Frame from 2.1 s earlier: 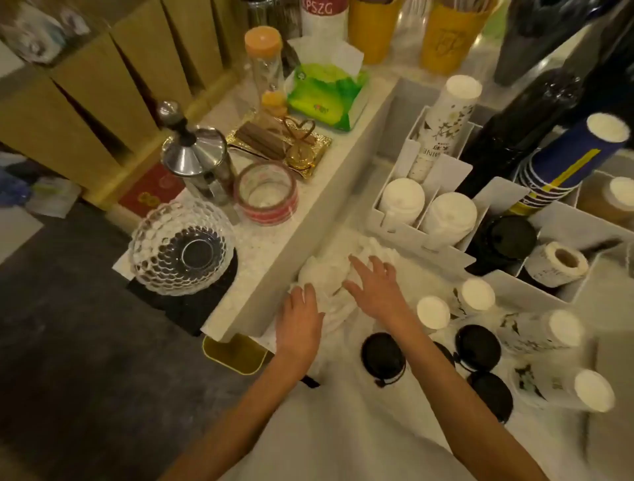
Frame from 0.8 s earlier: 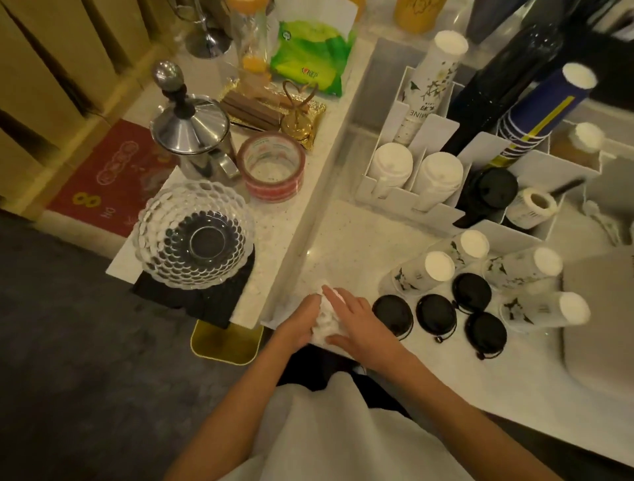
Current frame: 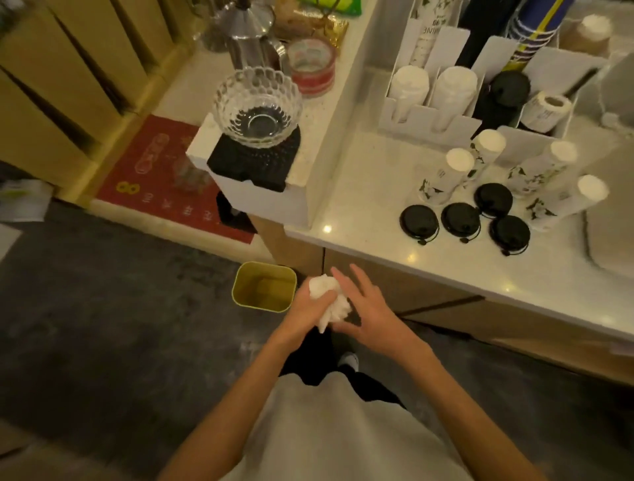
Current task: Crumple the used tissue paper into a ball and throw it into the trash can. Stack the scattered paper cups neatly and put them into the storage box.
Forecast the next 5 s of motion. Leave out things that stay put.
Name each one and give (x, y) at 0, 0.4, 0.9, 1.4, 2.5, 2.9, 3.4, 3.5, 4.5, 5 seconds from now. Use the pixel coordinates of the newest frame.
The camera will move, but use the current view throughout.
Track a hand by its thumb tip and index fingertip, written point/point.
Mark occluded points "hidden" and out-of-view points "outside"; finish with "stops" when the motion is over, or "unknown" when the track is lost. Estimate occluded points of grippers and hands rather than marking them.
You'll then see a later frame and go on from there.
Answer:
white tissue paper: (329, 300) (249, 298) (220, 280) (271, 289) (271, 290) (271, 290) hidden hidden hidden hidden
left hand: (334, 290)/(330, 279) (253, 304)/(242, 281) (210, 281)/(214, 277) (269, 295)/(264, 283) (207, 278)/(202, 285) (324, 322)/(318, 324) (387, 267)/(386, 267) (388, 248)/(390, 243) (424, 227)/(420, 214) (451, 198)/(441, 165)
right hand: (331, 325)/(335, 270) (252, 305)/(250, 289) (218, 282)/(220, 274) (271, 300)/(271, 284) (243, 301)/(245, 304) (388, 387)/(383, 388) (445, 325)/(438, 328) (444, 307)/(438, 311) (474, 249)/(473, 229) (478, 157)/(516, 132)

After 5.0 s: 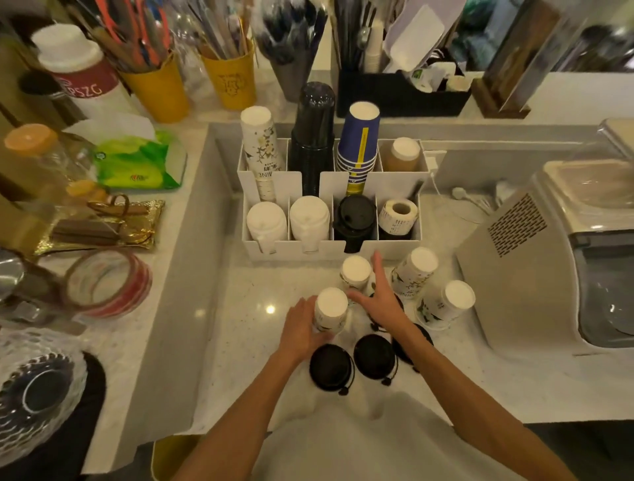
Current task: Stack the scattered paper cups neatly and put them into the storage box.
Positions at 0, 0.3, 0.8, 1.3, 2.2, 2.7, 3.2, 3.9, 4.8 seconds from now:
white paper cup with leaf print: (330, 310) (320, 295) (319, 297) hidden hidden hidden hidden hidden hidden
white paper cup with leaf print: (356, 275) (357, 273) (340, 265) (321, 290) (326, 291) hidden hidden hidden hidden
white paper cup with leaf print: (414, 272) (414, 272) (414, 272) (414, 272) (377, 251) (323, 289) (326, 292) (326, 292) hidden
white paper cup with leaf print: (446, 303) (446, 303) (446, 303) (446, 303) (446, 303) (446, 303) (448, 301) (337, 266) (328, 283)
left hand: (337, 333)/(319, 295) (328, 315)/(314, 286) (326, 316)/(304, 285) (324, 315)/(302, 285) (328, 313)/(306, 285) (331, 313)/(307, 285) (335, 313)/(308, 286) (336, 311)/(307, 282) (338, 302)/(321, 277)
right hand: (345, 292)/(374, 253) (347, 285)/(366, 257) (327, 285)/(348, 244) (313, 310)/(325, 271) (382, 242)/(405, 214) (317, 294)/(318, 261) (424, 300)/(475, 276) (336, 277)/(349, 231) (320, 302)/(335, 266)

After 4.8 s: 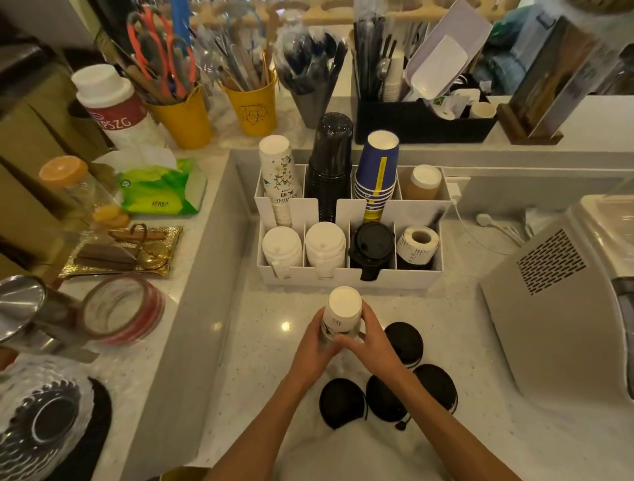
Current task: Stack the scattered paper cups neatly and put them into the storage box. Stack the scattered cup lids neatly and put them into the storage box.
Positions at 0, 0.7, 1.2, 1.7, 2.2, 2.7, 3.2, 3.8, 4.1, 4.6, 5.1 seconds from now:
white paper cup with leaf print: (342, 312) (315, 284) (252, 95) (267, 140) (268, 141) (276, 144) stops
black cup lid: (342, 403) (342, 403) (342, 403) (342, 403) (342, 403) (342, 403) (347, 392) (348, 349) (345, 350) hidden hidden
black cup lid: (385, 399) (385, 399) (385, 399) (385, 399) (385, 399) (385, 399) (387, 391) (365, 344) (359, 345) (361, 339) (364, 340)
left hand: (352, 335)/(335, 307) (306, 348)/(291, 324) (299, 349)/(294, 329) (298, 350)/(294, 330) (296, 350)/(292, 328) (336, 400)/(329, 365) (348, 416)/(337, 366) (363, 371)/(356, 327) (353, 338)/(355, 320) (348, 330)/(355, 318) (351, 332)/(358, 320)
right hand: (332, 335)/(349, 297) (315, 312)/(336, 268) (250, 135)/(282, 95) (263, 169)/(291, 138) (272, 192)/(285, 158) (378, 380)/(375, 368) (384, 414)/(388, 383) (359, 369)/(361, 332) (353, 367)/(360, 326) (355, 364)/(373, 316) (360, 365)/(370, 318)

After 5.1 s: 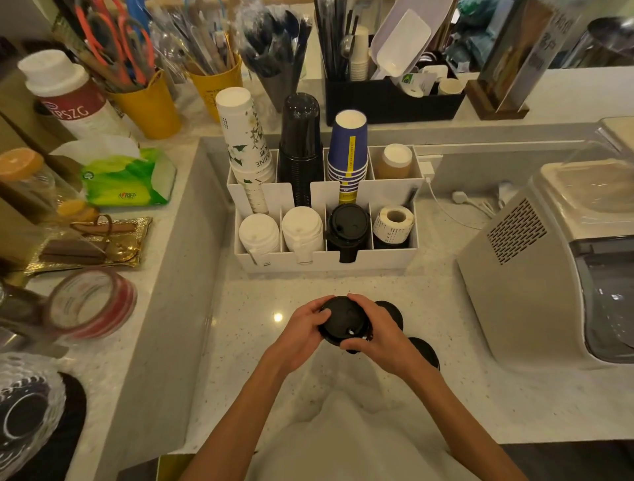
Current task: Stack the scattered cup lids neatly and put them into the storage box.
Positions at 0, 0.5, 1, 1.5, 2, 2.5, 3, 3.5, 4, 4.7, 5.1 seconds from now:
black cup lid: (343, 319) (345, 319) (333, 334) (329, 339) hidden hidden hidden hidden hidden hidden hidden
black cup lid: (390, 315) (390, 315) (378, 321) (352, 331) (346, 333) (347, 328) (345, 315) (346, 318) (345, 321) (348, 346) (337, 321)
black cup lid: (424, 354) (424, 354) (424, 354) (424, 354) (424, 354) (424, 354) (424, 354) (424, 354) (424, 354) (398, 349) (359, 313)
left hand: (329, 312)/(336, 300) (338, 312)/(343, 297) (321, 327)/(330, 314) (328, 304)/(343, 304) (342, 320)/(346, 307) (344, 315)/(350, 302) (340, 307)/(341, 290) (348, 319)/(344, 292) (339, 308)/(339, 296) (346, 328)/(351, 318) (341, 287)/(356, 287)
right hand: (339, 342)/(347, 297) (337, 340)/(354, 298) (370, 348)/(388, 305) (359, 355)/(356, 305) (353, 352)/(345, 306) (356, 351)/(345, 303) (365, 317)/(361, 308) (360, 318)/(361, 312) (372, 320)/(369, 315) (391, 372)/(408, 330) (353, 337)/(365, 287)

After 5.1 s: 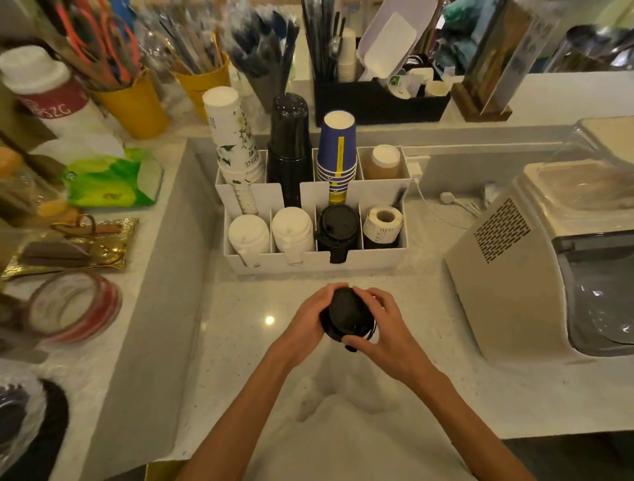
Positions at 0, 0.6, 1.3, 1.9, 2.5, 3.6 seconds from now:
black cup lid: (350, 312) (347, 313) (342, 276) (307, 197) (295, 188) (281, 179)
left hand: (332, 287)/(347, 287) (337, 293)/(343, 280) (326, 306)/(309, 287) (330, 340)/(307, 296) (325, 327)/(305, 297) (326, 327)/(303, 298)
right hand: (344, 337)/(356, 287) (340, 332)/(352, 283) (346, 302)/(370, 264) (323, 227)/(349, 197) (319, 230)/(352, 202) (331, 238)/(325, 201)

